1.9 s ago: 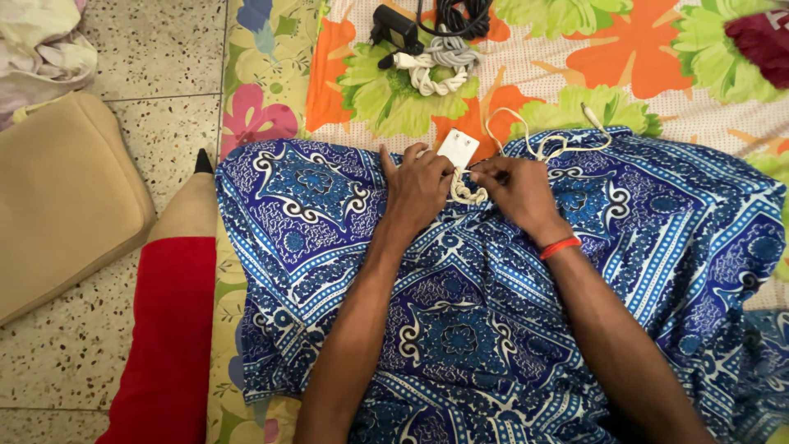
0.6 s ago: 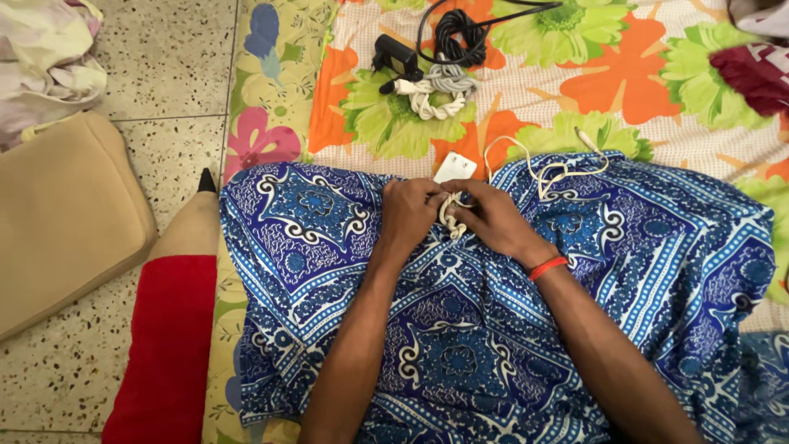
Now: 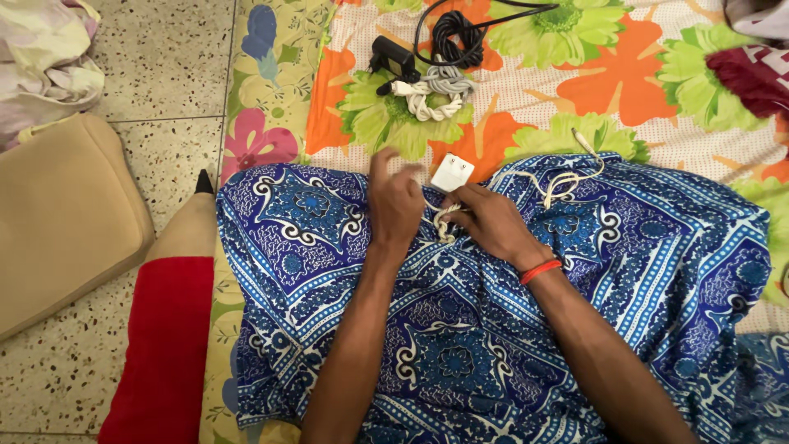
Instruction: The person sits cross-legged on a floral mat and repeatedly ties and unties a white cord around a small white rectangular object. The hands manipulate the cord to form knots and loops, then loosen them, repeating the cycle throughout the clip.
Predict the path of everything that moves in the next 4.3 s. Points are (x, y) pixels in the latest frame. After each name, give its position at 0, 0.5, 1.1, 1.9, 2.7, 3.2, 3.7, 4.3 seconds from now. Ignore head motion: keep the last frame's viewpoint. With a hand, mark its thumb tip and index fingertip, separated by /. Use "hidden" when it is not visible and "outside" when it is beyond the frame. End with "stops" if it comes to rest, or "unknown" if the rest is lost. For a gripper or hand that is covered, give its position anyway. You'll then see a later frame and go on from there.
left hand: (408, 176)/(416, 161) (440, 186)/(444, 182) (432, 178)/(430, 171) (442, 213)/(435, 207) (403, 156)/(403, 166) (439, 175)/(414, 160) (446, 198)/(448, 186) (433, 168)/(418, 188)

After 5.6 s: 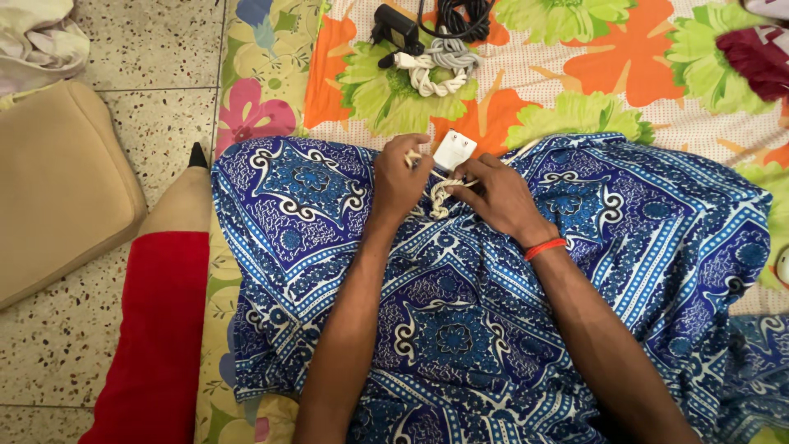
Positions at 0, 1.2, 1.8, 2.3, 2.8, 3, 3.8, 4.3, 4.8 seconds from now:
white charger with knotted cord: (441, 192) (444, 189) (438, 195) (449, 187) (457, 163) (460, 162) (449, 170) (450, 178) (448, 181)
left hand: (425, 152)/(422, 144) (438, 164)/(432, 167) (423, 147)/(419, 150) (383, 145)/(336, 109) (449, 188)/(448, 153) (454, 192)/(449, 158) (456, 191)/(451, 150) (450, 193)/(462, 164) (458, 201)/(460, 171)
right hand: (451, 193)/(458, 178) (459, 190)/(464, 173) (450, 197)/(450, 181) (458, 185)/(458, 181) (472, 168)/(468, 166) (470, 180)/(465, 159) (465, 186)/(462, 174) (457, 188)/(463, 166) (458, 189)/(467, 176)

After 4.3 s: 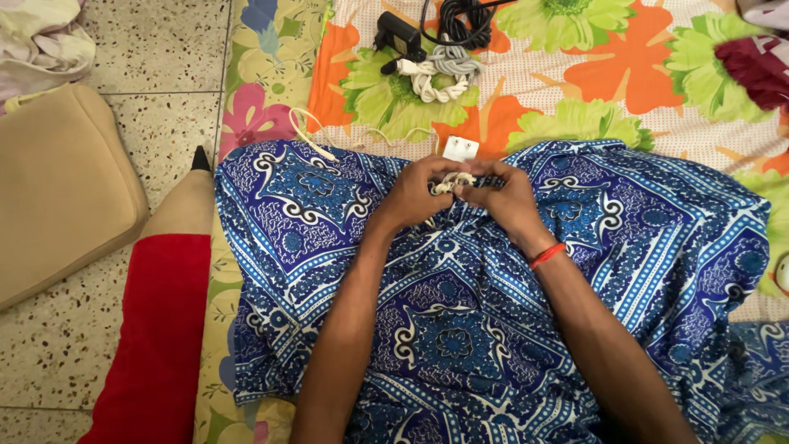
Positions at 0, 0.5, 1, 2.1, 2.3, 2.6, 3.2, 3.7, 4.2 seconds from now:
left hand: (454, 196)/(465, 168) (461, 205)/(463, 174) (450, 198)/(458, 177) (445, 182)/(447, 156) (448, 173)/(449, 166) (452, 173)/(456, 170) (461, 203)/(458, 169) (461, 192)/(456, 171) (462, 189)/(459, 172)
right hand: (460, 191)/(467, 169) (461, 192)/(470, 179) (474, 191)/(469, 182) (474, 178)/(479, 172) (474, 177)/(483, 177) (468, 177)/(466, 174) (471, 172)/(471, 164) (477, 173)/(476, 163) (498, 152)/(489, 148)

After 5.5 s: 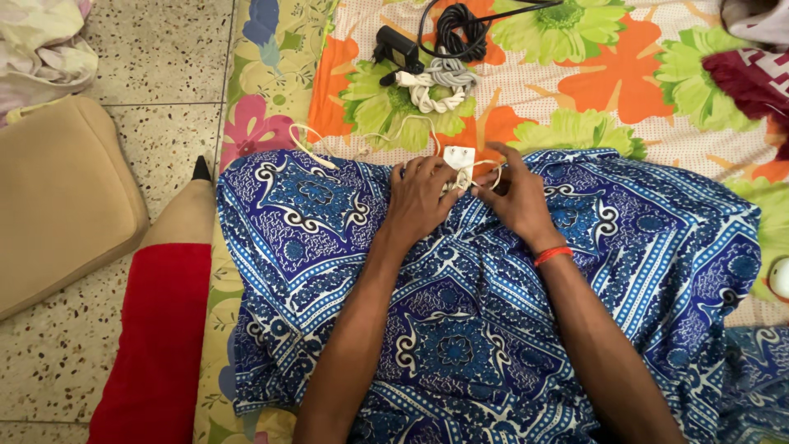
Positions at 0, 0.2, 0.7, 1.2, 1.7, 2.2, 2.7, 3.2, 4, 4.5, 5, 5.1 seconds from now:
white charger with knotted cord: (459, 180) (459, 178) (463, 184) (463, 184) (460, 183) (464, 177) (450, 170) (453, 166) (446, 170) stops
left hand: (460, 193)/(453, 176) (461, 191)/(452, 166) (469, 201)/(454, 188) (457, 182)/(444, 180) (453, 175)/(439, 171) (449, 173)/(441, 174) (427, 153)/(424, 155) (430, 156)/(425, 153) (426, 150)/(421, 148) (430, 152)/(426, 154) stops
right hand: (474, 192)/(490, 145) (492, 175)/(507, 141) (507, 154)/(497, 146) (511, 161)/(528, 138) (472, 205)/(474, 194) (531, 145)/(515, 153) (485, 198)/(491, 186) (499, 173)/(496, 172) (469, 202)/(476, 181) (459, 191)/(467, 180) (463, 187)/(470, 184) (476, 189)/(479, 188)

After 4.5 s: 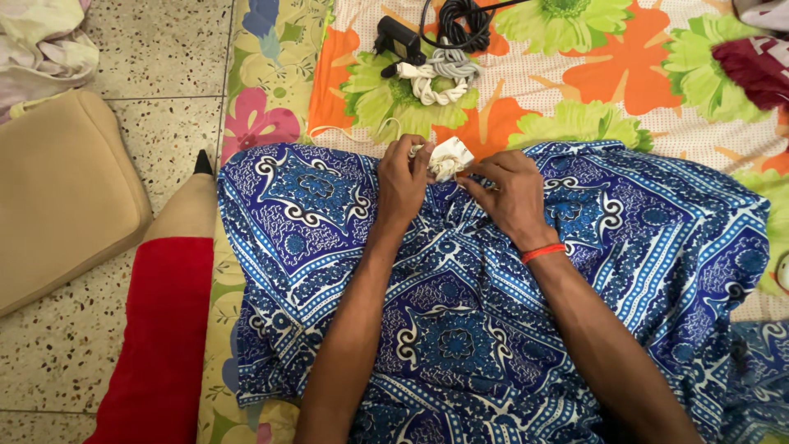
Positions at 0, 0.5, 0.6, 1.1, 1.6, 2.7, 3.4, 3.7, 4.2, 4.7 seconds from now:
left hand: (430, 143)/(428, 145) (429, 146)/(429, 150) (426, 144)/(425, 149) (427, 141)/(421, 142) (428, 142)/(420, 142) (441, 173)/(439, 158) (441, 168)/(430, 149) (442, 164)/(431, 132) (434, 152)/(419, 139) (459, 174)/(445, 149)
right hand: (460, 183)/(468, 171) (465, 178)/(471, 175) (478, 181)/(480, 180) (533, 139)/(528, 147) (459, 180)/(467, 175) (559, 138)/(553, 163) (482, 170)/(489, 182) (489, 157)/(505, 179) (476, 177)/(480, 172) (486, 164)/(488, 162)

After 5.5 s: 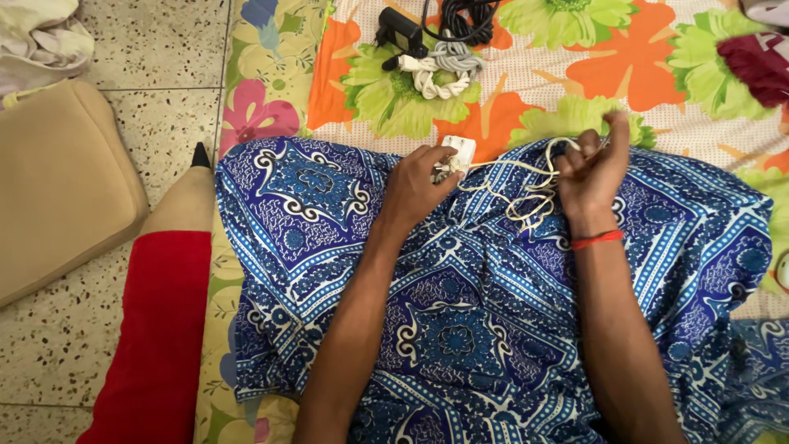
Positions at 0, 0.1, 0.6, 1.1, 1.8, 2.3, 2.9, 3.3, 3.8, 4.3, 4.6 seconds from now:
white charger with knotted cord: (456, 165) (453, 165) (451, 163) (456, 168) (456, 180) (454, 182) (451, 183) (449, 184) (457, 183) (456, 181) (455, 188)
left hand: (458, 174)/(453, 151) (459, 174)/(452, 151) (461, 174)/(450, 152) (458, 177)/(454, 163) (458, 176)/(455, 167) (460, 180)/(461, 170) (453, 177)/(457, 167) (449, 178)/(455, 170) (447, 171)/(459, 166) (444, 168)/(453, 164) (446, 171)/(452, 163)
right hand: (624, 121)/(604, 120) (545, 134)/(547, 134) (544, 125)/(537, 127) (468, 184)/(474, 164) (488, 159)/(484, 161) (490, 159)/(482, 166) (476, 185)/(471, 178) (474, 189)/(470, 176) (469, 184)/(471, 172) (482, 179)/(480, 183) (476, 182)/(474, 178)

